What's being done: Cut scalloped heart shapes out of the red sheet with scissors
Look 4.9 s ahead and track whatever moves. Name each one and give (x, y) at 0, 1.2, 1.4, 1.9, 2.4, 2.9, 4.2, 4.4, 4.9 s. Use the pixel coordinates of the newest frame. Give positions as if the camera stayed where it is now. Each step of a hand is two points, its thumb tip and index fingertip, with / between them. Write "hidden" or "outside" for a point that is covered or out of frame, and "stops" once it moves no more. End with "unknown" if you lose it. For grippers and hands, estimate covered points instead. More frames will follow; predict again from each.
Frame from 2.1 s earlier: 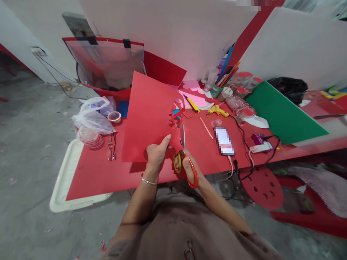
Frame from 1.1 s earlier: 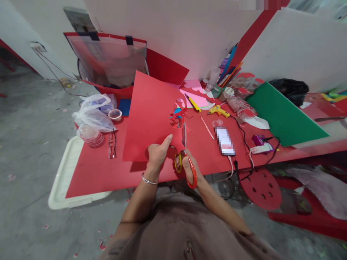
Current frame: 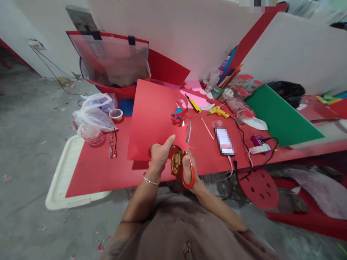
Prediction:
red paper sheet: (156, 121) (156, 120) (157, 120) (157, 120) (158, 120) (159, 120) (163, 122) stops
scissors with orange and yellow handles: (185, 155) (186, 155) (186, 156) (187, 155) (187, 156) (188, 156) (193, 157) stops
right hand: (185, 155)/(178, 162) (185, 156)/(176, 157) (187, 156)/(179, 161) (187, 157)/(180, 162) (187, 158)/(178, 156) (188, 157)/(180, 160) (195, 160)/(188, 166) (196, 160)/(189, 167) (197, 160)/(188, 163)

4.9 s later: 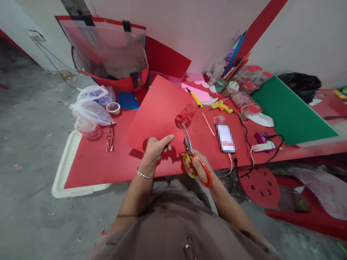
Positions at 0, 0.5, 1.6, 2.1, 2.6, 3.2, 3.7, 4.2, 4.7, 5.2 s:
red paper sheet: (161, 118) (162, 119) (167, 119) (169, 121) (171, 122) (171, 122) stops
scissors with orange and yellow handles: (191, 153) (193, 152) (196, 155) (197, 155) (199, 156) (201, 155) (202, 155) (204, 154) (205, 153) (206, 152)
left hand: (173, 135)/(168, 148) (173, 135)/(167, 148) (177, 138)/(168, 151) (178, 140)/(166, 152) (179, 141)/(168, 153) stops
right hand: (193, 157)/(185, 159) (195, 155)/(183, 154) (199, 159)/(186, 156) (200, 157)/(186, 155) (202, 158)/(188, 157) (203, 158)/(190, 156) (204, 159)/(192, 157) (207, 157)/(194, 157) (209, 157)/(195, 158) (210, 155)/(197, 158)

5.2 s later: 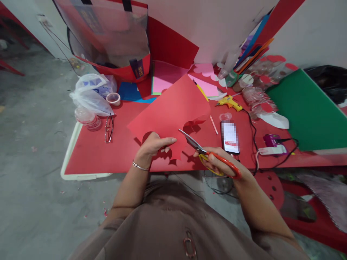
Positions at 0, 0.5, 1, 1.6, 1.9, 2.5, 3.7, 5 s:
red paper sheet: (172, 117) (173, 117) (174, 118) (174, 120) (175, 120) (175, 120) stops
right hand: (208, 156)/(194, 156) (208, 154)/(197, 156) (210, 156)/(199, 157) (209, 157)/(202, 157) (210, 157)/(199, 156) (212, 153)/(200, 158) stops

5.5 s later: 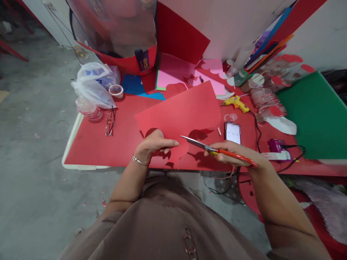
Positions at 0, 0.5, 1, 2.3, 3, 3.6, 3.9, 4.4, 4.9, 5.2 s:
red paper sheet: (181, 119) (181, 119) (186, 107) (182, 111) (186, 116) (187, 115) (186, 116) (187, 116) (189, 116) (190, 115)
scissors with orange and yellow handles: (213, 150) (213, 149) (194, 141) (171, 146) (174, 148) (173, 147) (173, 147) (174, 149) (176, 150) (177, 151)
left hand: (180, 143)/(165, 151) (179, 144)/(165, 152) (161, 117)/(165, 122) (162, 122)/(159, 138) (163, 123)/(161, 132) (161, 119)/(157, 133) (160, 119)/(159, 133) (160, 120)/(159, 132) (161, 121)/(159, 133) (162, 121)/(161, 129)
right hand: (215, 158)/(206, 157) (216, 158)/(207, 157) (193, 146)/(183, 144) (169, 153)/(159, 144) (175, 154)/(164, 148) (173, 153)/(163, 149) (174, 153)/(163, 149) (176, 152)/(164, 151) (177, 154)/(165, 152) (179, 153)/(166, 153)

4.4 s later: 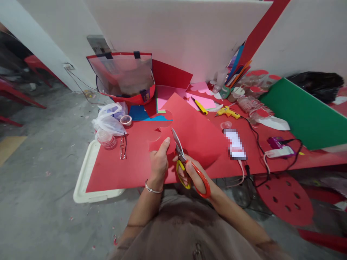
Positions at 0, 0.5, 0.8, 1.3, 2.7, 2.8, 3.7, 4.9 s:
red paper sheet: (189, 131) (190, 130) (191, 130) (191, 132) (194, 137) (194, 137) (195, 142) (206, 141)
scissors with orange and yellow handles: (184, 159) (186, 160) (186, 160) (187, 160) (188, 162) (188, 163) (188, 167) (198, 158)
left hand: (168, 137)/(168, 147) (169, 138)/(169, 148) (170, 138)/(170, 145) (170, 139)/(170, 145) (171, 139)/(170, 141) (172, 140)/(171, 143) (171, 143)/(170, 147) (187, 135)/(183, 143)
right hand: (186, 161)/(176, 163) (187, 163)/(176, 163) (188, 162)/(178, 164) (191, 163)/(178, 164) (193, 165)/(179, 167) (194, 165)/(179, 168) (193, 168)/(179, 172) (201, 158)/(187, 160)

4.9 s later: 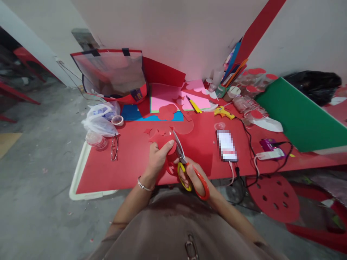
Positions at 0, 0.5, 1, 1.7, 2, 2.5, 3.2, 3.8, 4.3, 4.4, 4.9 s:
red paper sheet: (192, 146) (190, 145) (187, 145) (185, 146) (185, 147) (183, 148) (181, 149) (172, 152) (170, 153) stops
left hand: (174, 140)/(171, 148) (171, 140)/(168, 147) (171, 141)/(169, 146) (169, 142)/(167, 143) (169, 143)/(167, 142) (168, 138)/(166, 142) (170, 144)/(167, 144) stops

